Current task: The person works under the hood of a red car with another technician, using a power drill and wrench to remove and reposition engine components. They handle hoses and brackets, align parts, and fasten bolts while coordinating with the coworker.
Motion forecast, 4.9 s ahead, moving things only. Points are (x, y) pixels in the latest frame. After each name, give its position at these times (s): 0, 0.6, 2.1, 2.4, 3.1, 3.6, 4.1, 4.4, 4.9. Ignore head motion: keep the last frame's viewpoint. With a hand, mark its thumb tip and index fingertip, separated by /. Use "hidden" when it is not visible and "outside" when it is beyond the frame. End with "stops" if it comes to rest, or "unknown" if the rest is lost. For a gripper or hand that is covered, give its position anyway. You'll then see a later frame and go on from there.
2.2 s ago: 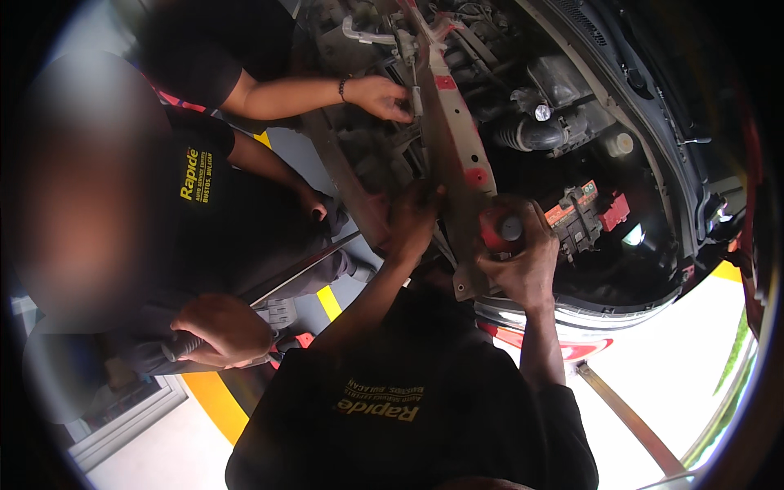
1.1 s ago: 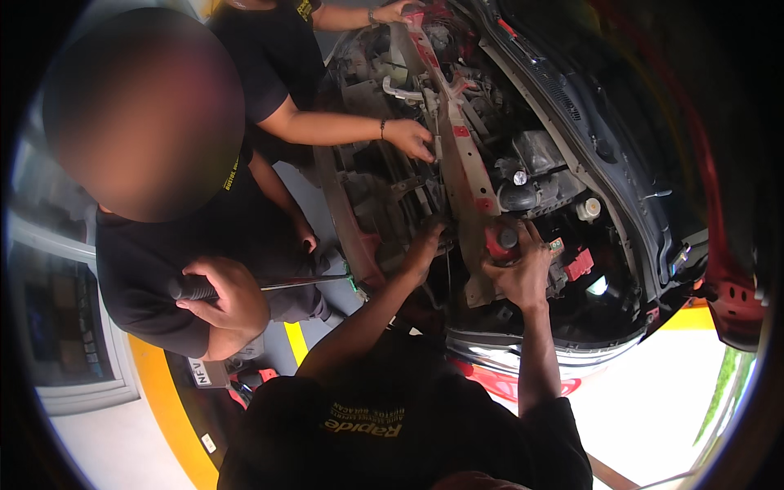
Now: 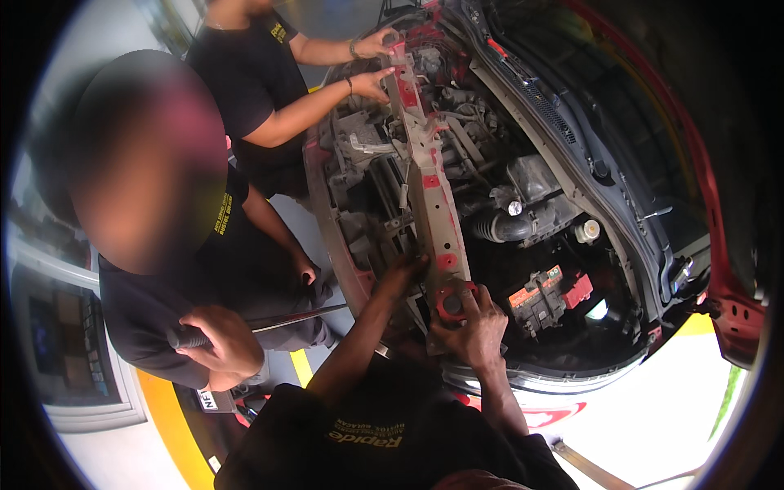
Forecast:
red and gray metal radiator support beam: (426, 176) (425, 184) (363, 198) (387, 190) stops
left hand: (425, 255)/(429, 250) (435, 269)/(436, 255) (372, 281)/(372, 280) (336, 225)/(337, 219) (387, 197)/(392, 205) (404, 181)/(409, 188) (399, 148)/(397, 148) (383, 145)/(385, 146) (382, 148)/(381, 149)
right hand: (438, 318)/(456, 288) (462, 324)/(475, 291) (401, 330)/(401, 293) (470, 287)/(475, 267) (443, 301)/(437, 300) (444, 304)/(441, 305) (408, 261)/(418, 260) (399, 262)/(405, 262) (416, 241)/(423, 221)

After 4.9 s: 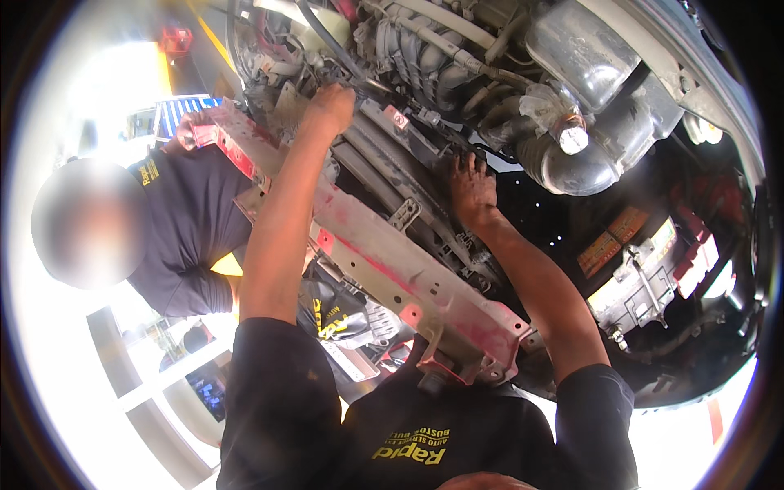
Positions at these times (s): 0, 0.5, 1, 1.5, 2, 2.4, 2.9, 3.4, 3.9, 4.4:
black radiator with metal cap: (397, 120) (398, 107) stops
left hand: (341, 105)/(344, 102) (340, 108)/(343, 104) (343, 107)/(342, 98) (346, 109)/(347, 102) (335, 60)/(323, 64) (333, 82)/(326, 78) (338, 89)/(333, 87) (366, 88)/(353, 93) (334, 91)/(351, 73) (354, 93)/(346, 89)
right hand: (459, 185)/(456, 151) (461, 175)/(463, 145) (462, 174)/(463, 146) (462, 173)/(459, 141) (464, 177)/(462, 142) (466, 176)/(462, 145) (463, 179)/(463, 139) (465, 175)/(463, 135) (462, 173)/(461, 148) (464, 175)/(463, 143)

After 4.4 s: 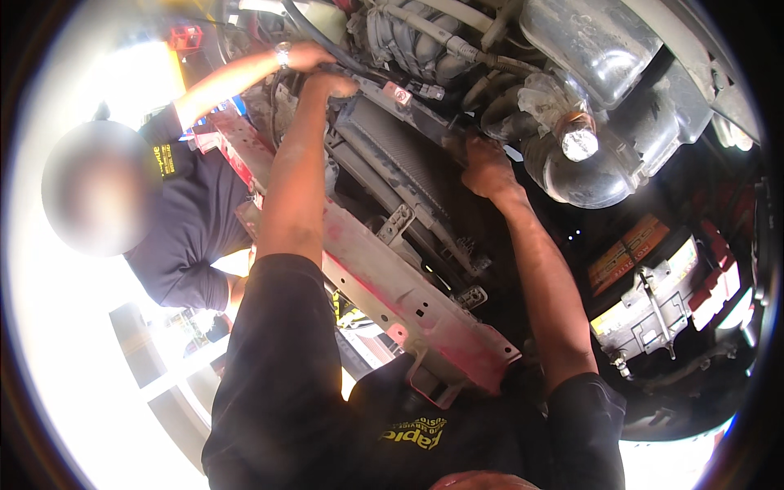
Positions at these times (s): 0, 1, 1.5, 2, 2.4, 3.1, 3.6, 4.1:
black radiator with metal cap: (397, 96) (398, 94) (401, 90) (420, 101) (422, 106) (403, 92) (406, 99) (398, 89)
left hand: (355, 86)/(348, 82) (357, 83)/(352, 78) (370, 76)/(361, 73) (369, 79)/(366, 71) (366, 79)/(365, 71) (362, 80)/(363, 72) (361, 78)/(364, 70) (358, 64)/(364, 57)
right hand: (471, 171)/(470, 136) (470, 177)/(472, 145) (473, 176)/(476, 141) (511, 226)/(525, 191) (507, 219)/(529, 192) (526, 226)/(536, 198) (532, 221)/(538, 193) (532, 216)/(534, 188)

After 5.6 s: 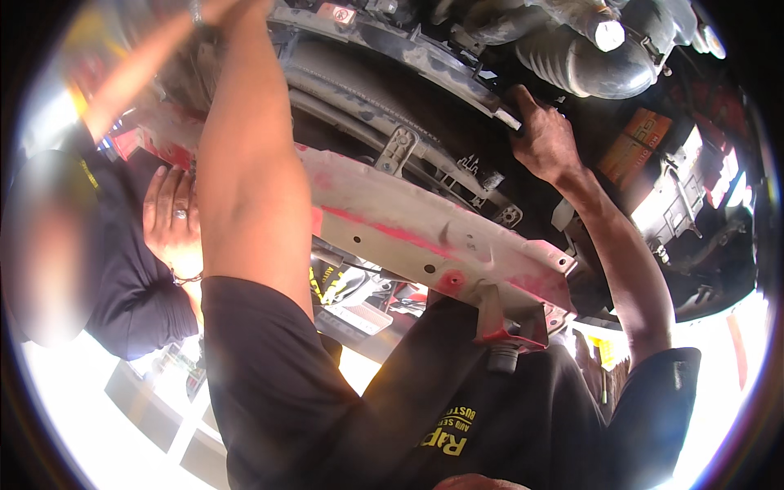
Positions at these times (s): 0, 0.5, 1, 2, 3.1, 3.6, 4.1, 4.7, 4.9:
black radiator with metal cap: (337, 17) (336, 18) (346, 21) (362, 21) (366, 19) (347, 23) stops
left hand: (267, 20)/(274, 10) (251, 18)/(264, 0) (280, 10)/(268, 13) (285, 2)/(285, 7) outside (412, 358)/(409, 298) (416, 278)/(411, 269) (402, 257)/(400, 247) (375, 246)/(376, 221)
right hand: (520, 134)/(516, 95) (520, 138)/(516, 97) (521, 139)/(518, 94) (519, 136)/(515, 95) (633, 213)/(626, 196) (657, 275)/(661, 258) (651, 268)/(656, 251) stops

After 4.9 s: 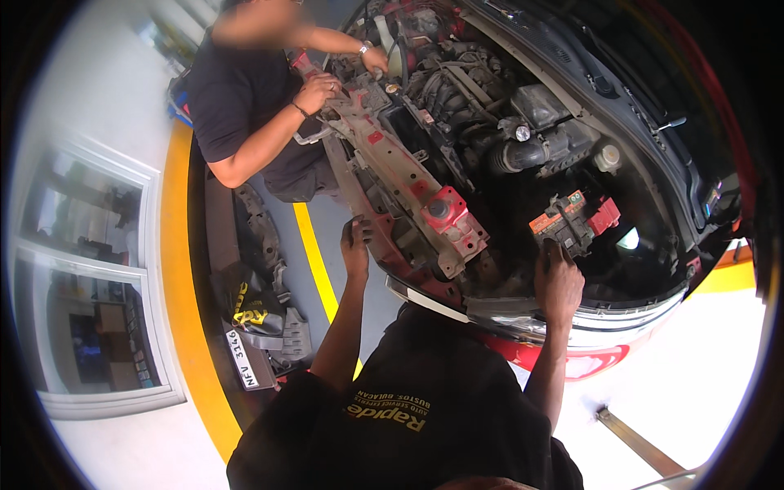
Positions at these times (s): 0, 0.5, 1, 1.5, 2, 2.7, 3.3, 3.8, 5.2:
left hand: (356, 224)/(363, 219) (377, 212)/(369, 210) (381, 211)/(372, 210) (337, 167)/(341, 164) (333, 121)/(333, 127) (327, 124)/(325, 132) stops
right hand: (546, 254)/(550, 247) (546, 254)/(550, 249) (545, 254)/(551, 249) (442, 249)/(446, 205) (446, 246)/(444, 194) (447, 246)/(447, 209) stops

